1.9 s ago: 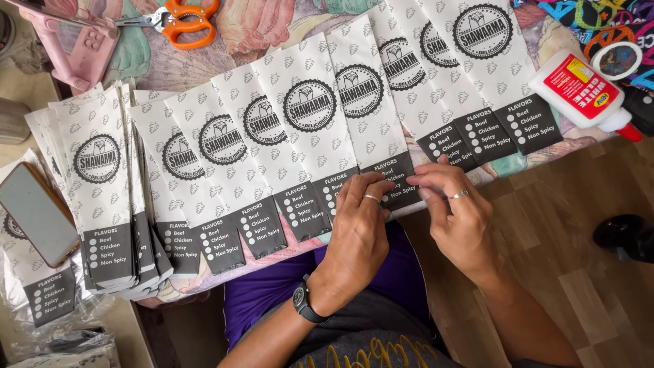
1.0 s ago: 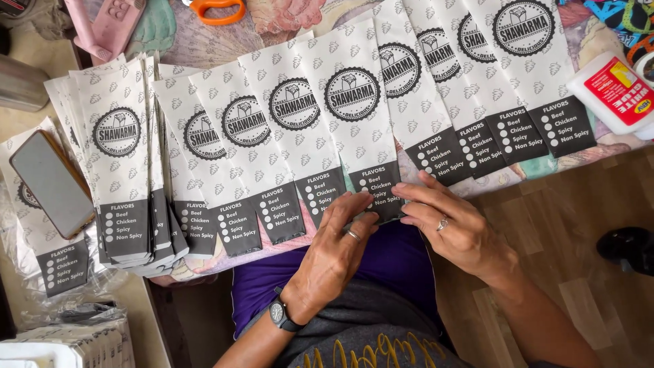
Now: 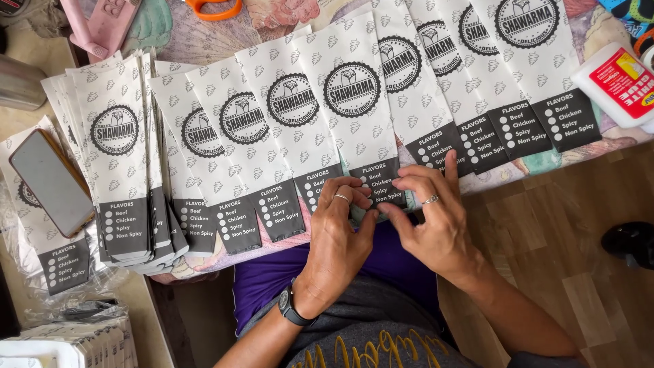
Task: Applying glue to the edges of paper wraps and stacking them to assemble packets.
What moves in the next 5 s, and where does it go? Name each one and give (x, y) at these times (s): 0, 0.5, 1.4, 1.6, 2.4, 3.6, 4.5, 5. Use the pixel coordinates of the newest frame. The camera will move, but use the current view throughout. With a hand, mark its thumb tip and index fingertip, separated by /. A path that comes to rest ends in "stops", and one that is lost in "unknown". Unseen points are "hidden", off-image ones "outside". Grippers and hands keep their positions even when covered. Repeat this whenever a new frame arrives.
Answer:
shawarma paper wrap: (360, 112) (357, 113) (359, 113) (358, 113) (360, 113) (397, 84) stops
shawarma paper wrap: (299, 123) (299, 123) (299, 123) (299, 123) (299, 123) (338, 118) stops
left hand: (373, 210)/(365, 211) (389, 209)/(370, 200) (371, 211)/(366, 203) (372, 211)/(367, 202) (376, 207)/(369, 200) (365, 227)/(362, 204) (354, 214)/(349, 220) (354, 216)/(346, 208)
right hand: (380, 199)/(396, 188) (396, 194)/(397, 190) (402, 188)/(399, 185) (382, 196)/(397, 183) (405, 186)/(402, 183) (378, 224)/(377, 209) (377, 207)/(380, 209) (366, 202)/(377, 196)

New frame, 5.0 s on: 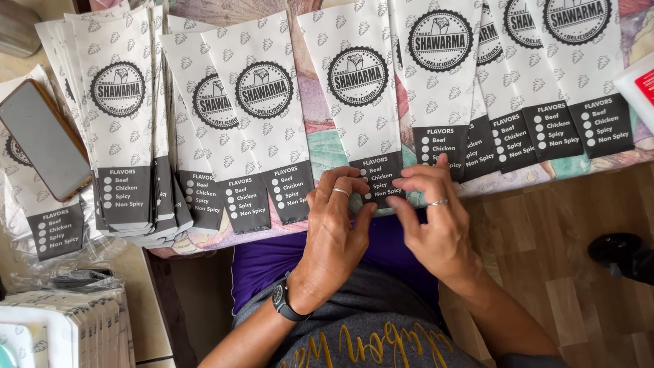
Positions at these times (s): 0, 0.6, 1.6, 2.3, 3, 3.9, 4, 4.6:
shawarma paper wrap: (364, 103) (364, 102) (362, 105) (388, 97) stops
shawarma paper wrap: (271, 116) (271, 116) (271, 116) (322, 105) (332, 109) (328, 113) stops
left hand: (372, 206)/(366, 197) (373, 208)/(365, 190) (367, 204)/(370, 191) (380, 197)/(365, 157) (346, 225)/(344, 217) (342, 222)/(336, 212) (341, 222)/(336, 217) (340, 211)/(333, 217)
right hand: (389, 192)/(401, 187) (397, 193)/(403, 189) (379, 196)/(398, 186) (415, 196)/(413, 179) (364, 218)/(362, 211) (367, 210)/(366, 213) (368, 210)/(367, 213) (364, 205)/(370, 210)

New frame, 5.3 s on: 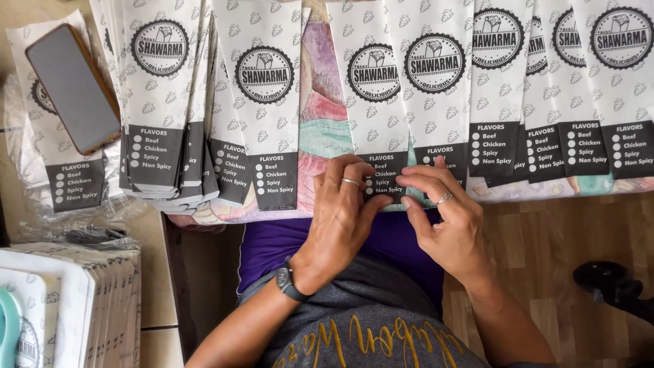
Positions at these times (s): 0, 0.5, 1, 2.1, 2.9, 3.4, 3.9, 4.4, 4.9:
shawarma paper wrap: (376, 100) (378, 99) (377, 97) (400, 89) stops
shawarma paper wrap: (267, 102) (267, 102) (267, 102) (347, 110) (349, 103) (347, 101) (348, 101) (353, 98) (354, 104)
left hand: (392, 198)/(372, 173) (367, 202)/(363, 177) (369, 200)/(361, 169) (375, 233)/(366, 163) (342, 211)/(341, 209) (344, 201)/(335, 202) (339, 190)/(338, 180) (347, 200)/(340, 178) (352, 205)/(337, 177)
right hand: (402, 194)/(398, 179) (402, 192)/(400, 182) (393, 191)/(395, 181) (391, 208)/(391, 192) (371, 209)/(367, 205) (370, 197)/(379, 204) (367, 196)/(370, 185) (359, 196)/(369, 178) (370, 200)/(374, 184)

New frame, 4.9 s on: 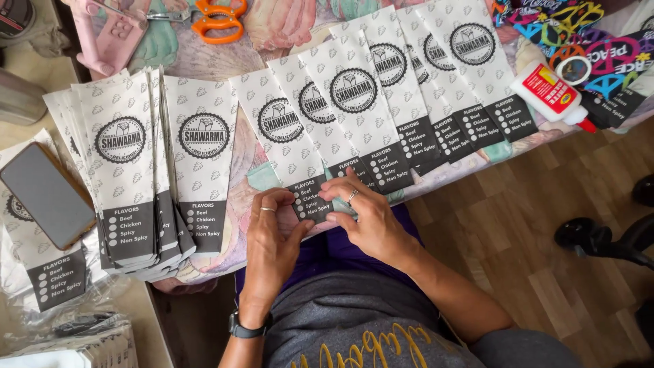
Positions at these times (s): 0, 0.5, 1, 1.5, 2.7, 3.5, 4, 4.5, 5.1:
shawarma paper wrap: (288, 140) (282, 141) (302, 121) (302, 121) hidden hidden hidden hidden hidden
bunch of shawarma paper wraps: hidden (380, 101) (380, 101) (380, 101) (373, 89) (360, 89) (319, 114) (331, 112) (362, 133)
left hand: (312, 223)/(291, 202) (315, 209)/(280, 176) (349, 221)/(316, 176) (310, 232)/(311, 219) (368, 130)/(333, 102) (392, 145)/(346, 107) (337, 123)/(323, 106) (318, 135)/(298, 152) (289, 143)/(246, 109)
right hand: (326, 214)/(323, 198) (445, 145)/(480, 104) (399, 190)/(405, 155) (345, 216)/(339, 210) (384, 106)/(418, 64) (373, 105)/(395, 77) (370, 112)/(371, 73) (413, 155)/(405, 85) (431, 139)/(446, 110)

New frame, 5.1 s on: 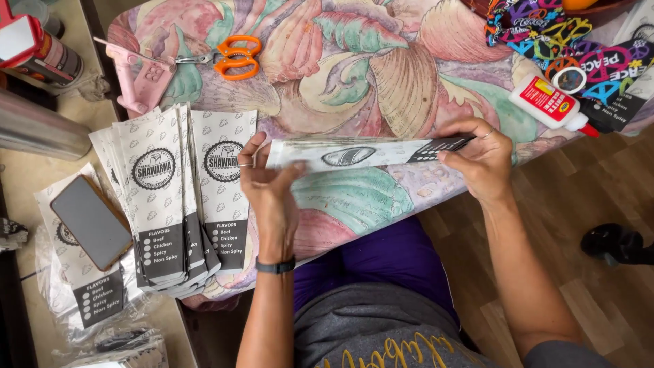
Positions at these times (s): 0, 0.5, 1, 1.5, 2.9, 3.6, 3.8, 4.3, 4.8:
bunch of shawarma paper wraps: (368, 153) (379, 162) (375, 163) (375, 162) (369, 172) stops
left hand: (302, 167)/(262, 139) (328, 172)/(290, 133) (336, 174)/(295, 140) (333, 177)/(293, 145) (332, 181)/(296, 153) stops
right hand: (434, 155)/(446, 127) (476, 146)/(473, 138) (457, 160)/(472, 145) (445, 181)/(477, 133) (475, 143)/(467, 129) (463, 150)/(463, 148) (459, 149)/(459, 149) (460, 143)/(458, 139) (459, 146)/(460, 144)

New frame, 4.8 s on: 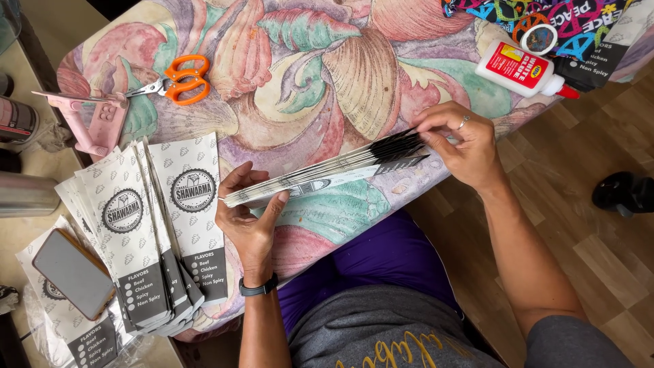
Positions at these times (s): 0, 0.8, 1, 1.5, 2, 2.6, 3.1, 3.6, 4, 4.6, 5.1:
bunch of shawarma paper wraps: (327, 172) (326, 170) (325, 170) (329, 174) (328, 174) (326, 175) (407, 258) (420, 326) (438, 353) (408, 339) (373, 303)
left hand: (290, 191)/(247, 166) (288, 190)/(247, 166) (285, 189)/(245, 166) (283, 192)/(249, 169) (289, 194)/(223, 163) (284, 191)/(237, 165) (271, 292)/(214, 243) outside/(451, 346) (451, 351)/(434, 327) (413, 298)/(412, 298) (358, 248)/(359, 253)
right hand: (418, 131)/(418, 129) (414, 130)/(413, 122) (426, 130)/(419, 109) (403, 160)/(405, 125) (402, 166)/(425, 103) (408, 156)/(410, 141) (528, 260)/(561, 203) (458, 342)/(450, 326) (454, 349)/(464, 337) (432, 293)/(435, 281) (471, 229)/(461, 218)

